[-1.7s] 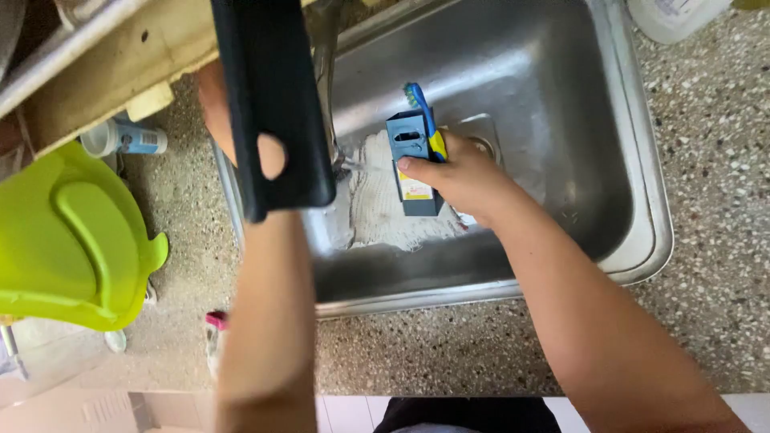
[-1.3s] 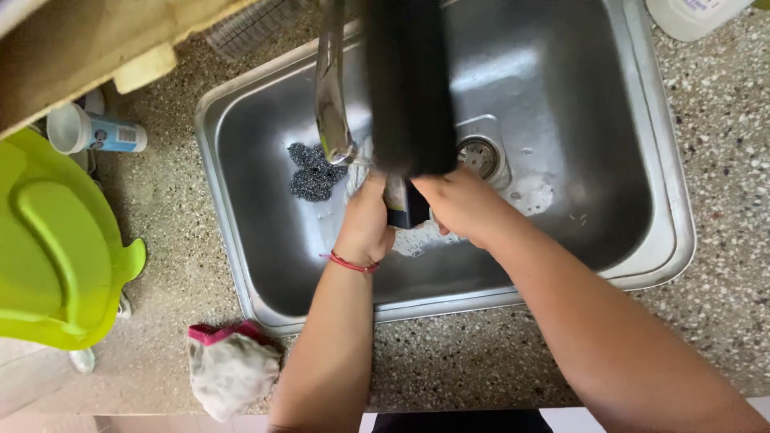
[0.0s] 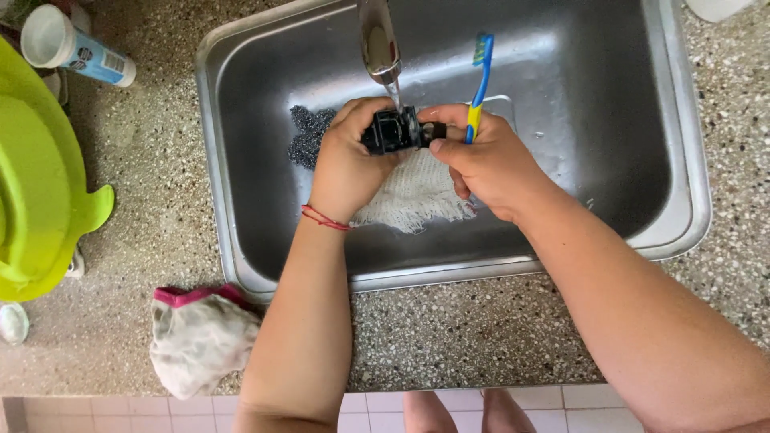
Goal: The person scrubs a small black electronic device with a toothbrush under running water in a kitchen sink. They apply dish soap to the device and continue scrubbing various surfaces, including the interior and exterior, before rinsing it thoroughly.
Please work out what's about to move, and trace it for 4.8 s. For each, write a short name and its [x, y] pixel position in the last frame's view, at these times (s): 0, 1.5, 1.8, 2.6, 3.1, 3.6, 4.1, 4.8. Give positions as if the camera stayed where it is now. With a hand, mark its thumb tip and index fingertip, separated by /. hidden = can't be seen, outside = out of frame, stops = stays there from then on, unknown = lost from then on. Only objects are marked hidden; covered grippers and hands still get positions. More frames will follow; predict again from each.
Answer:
black rectangular device housing: [391, 131] [422, 131] [405, 135] [471, 149] [492, 163] [449, 141] [441, 131] [494, 156]
blue and yellow toothbrush: [475, 114] [513, 93] [695, 197] [749, 249] stops
white cleaner bottle with green cap: [717, 8] [717, 8] [717, 8] [717, 8] outside outside outside [557, 205]
small black square part: [433, 132] hidden hidden hidden [432, 157] stops
left hand: [403, 151]/[396, 104] [427, 159]/[426, 106] [387, 93]/[411, 98] [461, 111]/[473, 122] [480, 127]/[523, 147] [428, 108]/[461, 119] [418, 99]/[454, 111] [499, 162]/[498, 127]
right hand: [436, 149]/[425, 121] [480, 119]/[464, 110] [671, 206]/[693, 168] outside outside outside outside [688, 280]/[687, 188]

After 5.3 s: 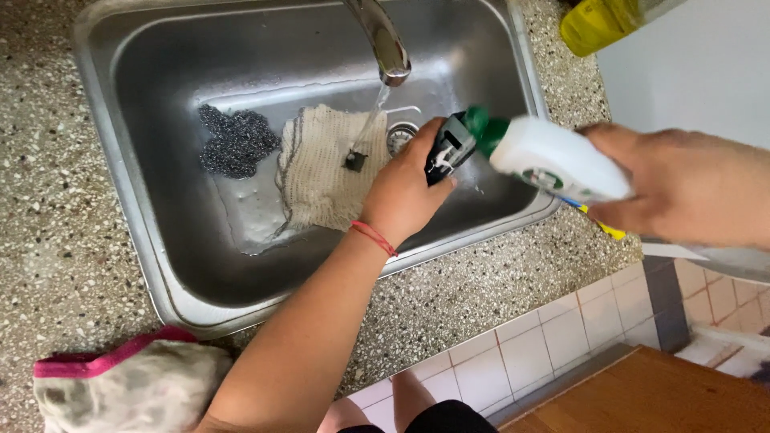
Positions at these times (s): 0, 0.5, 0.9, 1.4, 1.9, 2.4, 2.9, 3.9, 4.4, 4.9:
black rectangular device housing: [450, 148] [436, 158] [446, 167] [439, 158] [443, 156] [443, 154] [420, 137] [458, 150] stops
blue and yellow toothbrush: [592, 215] [592, 215] [592, 215] [592, 215] [592, 215] [592, 215] [592, 215] [607, 197] [533, 155] [529, 139]
white cleaner bottle with green cap: [553, 161] [555, 195] [553, 193] [547, 214] [551, 209] [571, 198] [705, 134] [723, 100] stops
left hand: [451, 178]/[444, 119] [412, 121]/[440, 149] [415, 134]/[466, 154] [419, 136]/[439, 148] [416, 137]/[451, 147] [415, 133]/[454, 149] [392, 118]/[419, 129] [431, 125]/[470, 154] [429, 131]/[457, 159] [436, 128]/[471, 161]
right hand: [591, 228]/[573, 166] [587, 230]/[565, 171] [602, 239]/[563, 177] [591, 263]/[567, 195] [593, 250]/[571, 182] [576, 254]/[571, 187] [710, 118]/[727, 90] [605, 214]/[615, 206] [533, 178]/[520, 177] [528, 159]/[517, 152]

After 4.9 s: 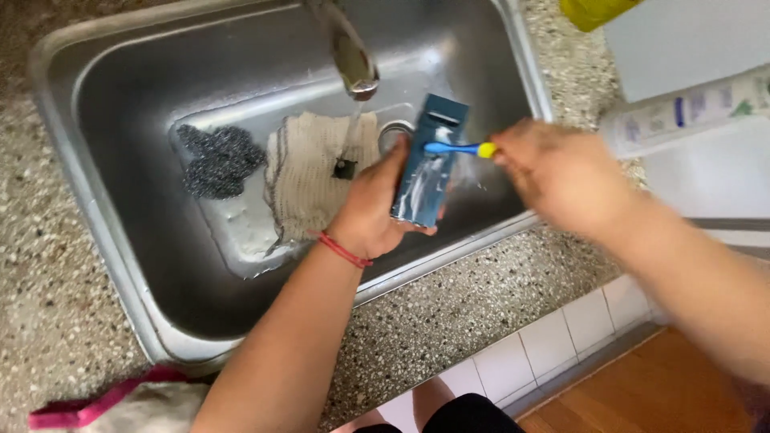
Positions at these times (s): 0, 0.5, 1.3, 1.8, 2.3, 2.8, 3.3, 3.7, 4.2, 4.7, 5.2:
black rectangular device housing: [430, 161] [432, 157] [435, 164] [436, 147] [435, 146] [443, 154] [436, 156] [411, 133] [341, 170] [260, 183] [230, 183]
blue and yellow toothbrush: [485, 150] [464, 196] [520, 146] [526, 136] [512, 152] [516, 160] [505, 160] [446, 91] [407, 148] [346, 178] [323, 212]
left hand: [401, 135]/[442, 166] [404, 123]/[431, 156] [413, 133]/[432, 167] [481, 188]/[442, 144] [447, 188]/[422, 141] [445, 201]/[435, 111] [456, 196]/[414, 111] [426, 173]/[387, 101] [380, 203]/[342, 139] [204, 178]/[244, 151] [149, 192]/[247, 164]
right hand: [501, 161]/[489, 154] [476, 211]/[471, 208] [529, 165]/[528, 152] [536, 151]/[530, 134] [524, 159]/[520, 141] [530, 169]/[516, 145] [512, 168]/[508, 157] [447, 101]/[440, 102] [411, 145]/[388, 136] [350, 182]/[365, 198] [332, 211]/[342, 220]

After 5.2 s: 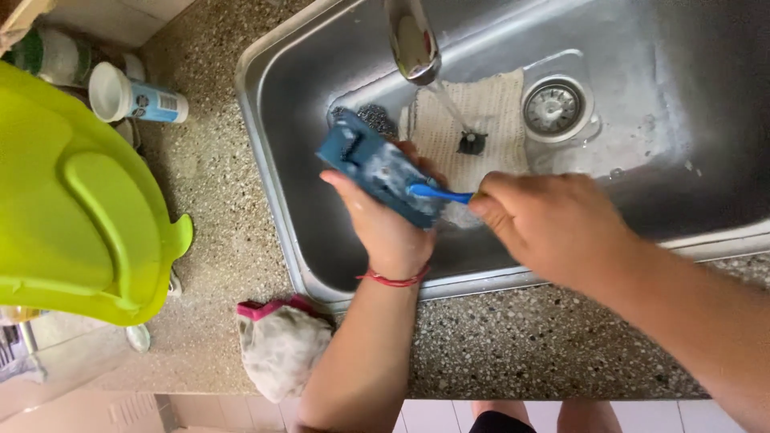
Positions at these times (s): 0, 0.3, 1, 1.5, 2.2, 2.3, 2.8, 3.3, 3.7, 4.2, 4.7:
black rectangular device housing: [381, 168] [374, 174] [392, 170] [363, 173] [379, 160] [379, 159] [383, 155] [389, 163] [404, 157] [416, 162] [406, 157]
blue and yellow toothbrush: [470, 198] [469, 203] [474, 203] [479, 200] [474, 197] [467, 205] [465, 201] [502, 152] [488, 164] [495, 165] [483, 192]
left hand: [321, 177]/[397, 150] [312, 196]/[382, 152] [333, 178]/[406, 147] [320, 178]/[377, 152] [341, 153]/[391, 127] [344, 156]/[388, 127] [367, 142]/[384, 124] [353, 147]/[391, 128] [373, 139]/[416, 132] [385, 146]/[421, 129] [373, 149]/[414, 128]
right hand: [478, 200]/[492, 209] [475, 212]/[494, 211] [486, 213]/[503, 227] [485, 205]/[499, 218] [482, 202]/[482, 195] [476, 218]/[476, 210] [473, 212]/[486, 218] [509, 161]/[502, 155] [487, 169]/[496, 161] [500, 160]/[498, 165] [492, 202]/[492, 200]

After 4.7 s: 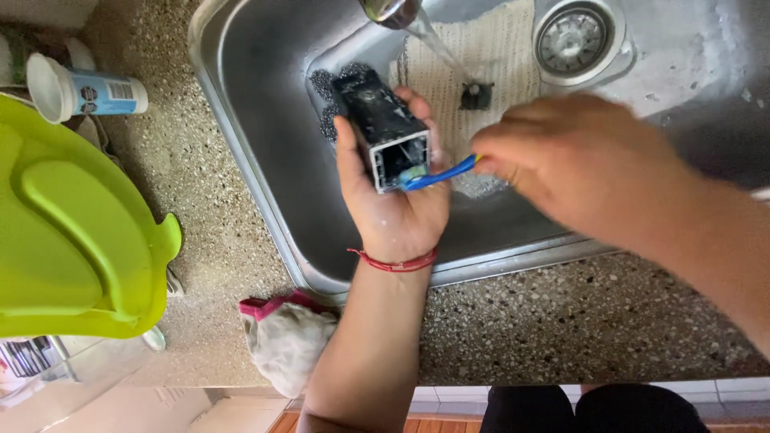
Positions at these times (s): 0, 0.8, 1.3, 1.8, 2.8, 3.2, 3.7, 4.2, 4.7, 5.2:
black rectangular device housing: [381, 127] [351, 126] [357, 125] [379, 119] [355, 123] [346, 121] [339, 116] [336, 124] [342, 124] [377, 128]
blue and yellow toothbrush: [475, 159] [498, 141] [444, 131] [457, 129] [453, 125] [459, 114] [460, 133] [456, 128] [454, 130] [438, 149]
left hand: [341, 123]/[387, 91] [313, 126]/[343, 85] [317, 115]/[354, 87] [348, 109]/[380, 82] [333, 107]/[342, 84] [343, 125]/[334, 80] [304, 100]/[334, 68] [293, 101]/[326, 85] [293, 99]/[330, 83] [344, 107]/[401, 100]
right hand: [487, 169]/[486, 167] [530, 150]/[499, 120] [507, 148]/[463, 132] [478, 137]/[504, 150] [475, 124]/[514, 146] [490, 113]/[475, 105] [474, 139]/[451, 128] [474, 136]/[507, 140] [475, 135]/[506, 147] [456, 155]/[469, 161]

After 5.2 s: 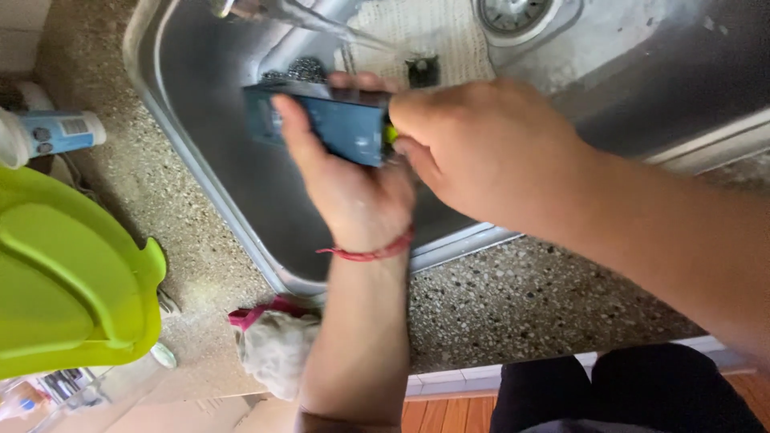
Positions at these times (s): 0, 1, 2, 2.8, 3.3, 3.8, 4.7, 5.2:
black rectangular device housing: [321, 121] [289, 121] [314, 129] [222, 165] [334, 144] [370, 134] [379, 129] [390, 141]
blue and yellow toothbrush: [392, 133] [421, 64] [434, 115] [467, 85] [439, 101] [402, 121] [444, 93] hidden
left hand: [282, 106]/[341, 89] [277, 120]/[281, 89] [293, 115]/[286, 89] [283, 131]/[188, 122] [353, 132]/[323, 105] [360, 141]/[367, 92] [369, 158]/[379, 93] [394, 193]/[407, 118]
right hand: [412, 137]/[426, 141] [458, 68]/[433, 54] [412, 121]/[449, 116] [499, 83]/[504, 70] unknown

